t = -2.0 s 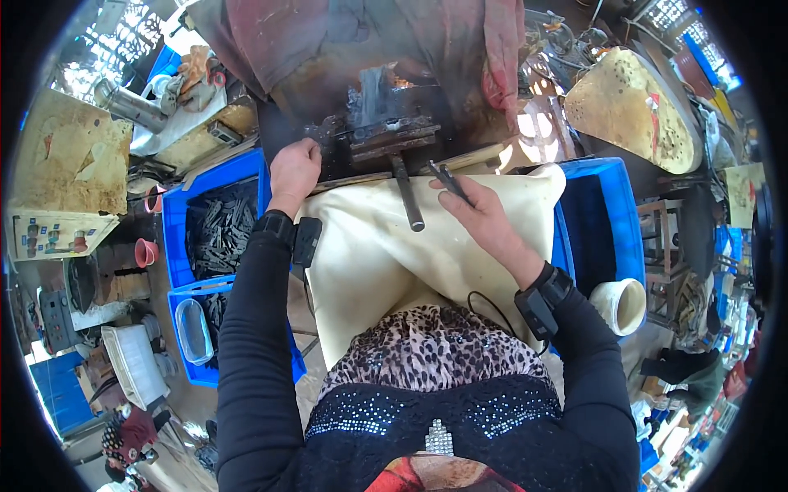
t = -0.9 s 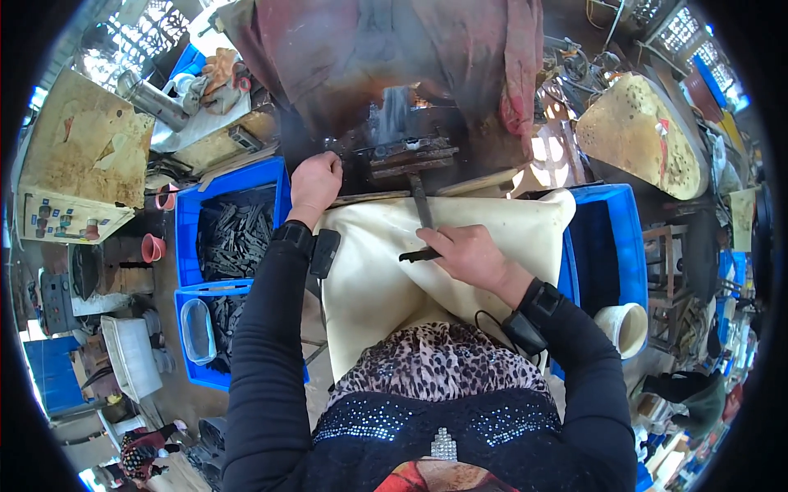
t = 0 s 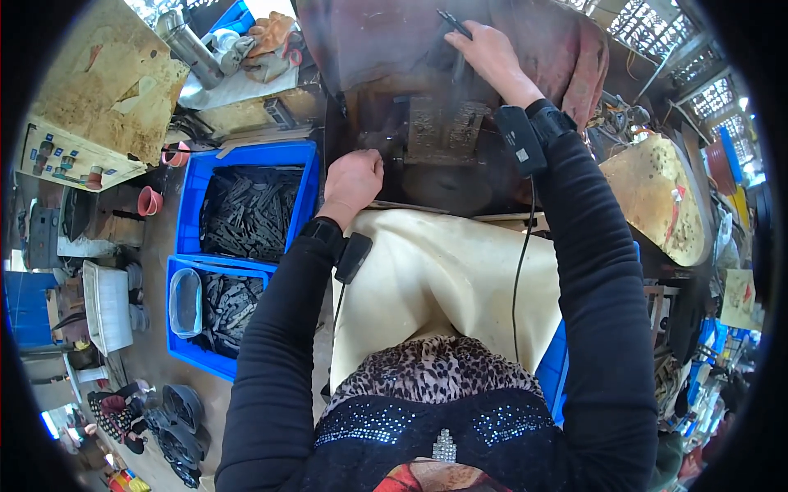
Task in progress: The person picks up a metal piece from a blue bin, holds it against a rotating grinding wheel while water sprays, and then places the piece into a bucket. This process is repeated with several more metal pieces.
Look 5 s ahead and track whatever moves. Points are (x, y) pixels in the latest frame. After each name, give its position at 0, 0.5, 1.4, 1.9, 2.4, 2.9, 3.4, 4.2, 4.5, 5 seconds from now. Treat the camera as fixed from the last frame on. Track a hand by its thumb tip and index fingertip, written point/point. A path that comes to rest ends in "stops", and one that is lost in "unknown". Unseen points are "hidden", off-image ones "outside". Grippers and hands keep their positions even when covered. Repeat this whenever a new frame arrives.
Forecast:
dark metal piece with two bright tips: (457, 25) (456, 23) (506, 159) (505, 155) (508, 158) (510, 159) (507, 161) (503, 156) (504, 156) (492, 159)
flat dark metal strip: hidden hidden hidden hidden hidden hidden (263, 194) (414, 140) (410, 139) (392, 131)
left hand: (380, 163)/(375, 165) (381, 163)/(375, 166) (376, 163)/(371, 163) (243, 236)/(244, 230) (282, 217)/(283, 215) (284, 209)/(284, 210) (259, 202)/(262, 201) (396, 160)/(402, 150) (392, 160)/(394, 149) (387, 161)/(388, 141)
right hand: (447, 37)/(459, 31) (445, 33)/(460, 27) (500, 175)/(500, 177) (504, 168)/(510, 171) (509, 171)/(517, 172) (514, 173)/(520, 175) (510, 174)/(516, 175) (500, 173)/(496, 172) (499, 173)/(495, 173) (493, 171)/(502, 176)

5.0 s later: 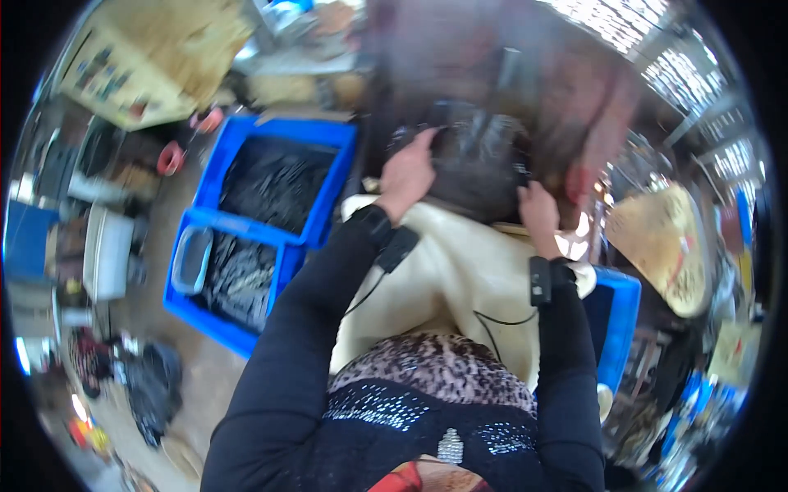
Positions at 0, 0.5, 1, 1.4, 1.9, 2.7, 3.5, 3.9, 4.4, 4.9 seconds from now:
dark metal piece with two bright tips: (522, 176) (531, 179) (534, 179) (533, 183) hidden hidden hidden hidden (541, 72) (532, 61)
flat dark metal strip: (437, 129) (273, 182) (264, 188) hidden hidden hidden hidden hidden hidden hidden
left hand: (427, 156)/(432, 138) (270, 195)/(278, 184) (276, 212)/(282, 211) (293, 193)/(295, 191) (370, 153)/(380, 143) (340, 129)/(347, 127) (412, 144)/(414, 134) (404, 138)/(409, 126) (404, 159)/(415, 157) (412, 163)/(421, 160)
right hand: (521, 187)/(528, 194) (529, 191)/(535, 194) (534, 191)/(540, 191) (532, 193)/(539, 197) (510, 193)/(510, 194) (517, 182)/(516, 182) (515, 179)/(513, 180) (512, 177)/(511, 178) (535, 86)/(544, 90) (499, 56)/(511, 63)

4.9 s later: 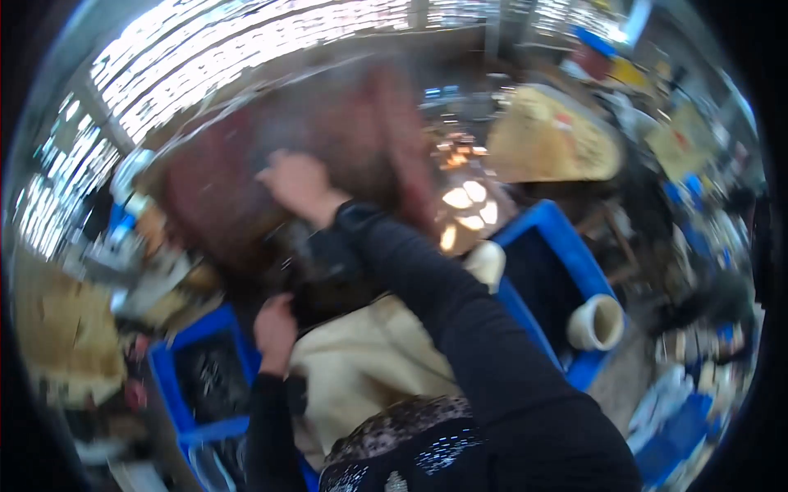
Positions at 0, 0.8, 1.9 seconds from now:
dark metal piece with two bright tips: (277, 160) (259, 157) (252, 162)
left hand: (275, 314)/(279, 305) (291, 318)/(293, 310) (287, 321)/(291, 311)
right hand: (250, 185)/(265, 177) (260, 166)/(273, 159) (254, 173)/(266, 167)

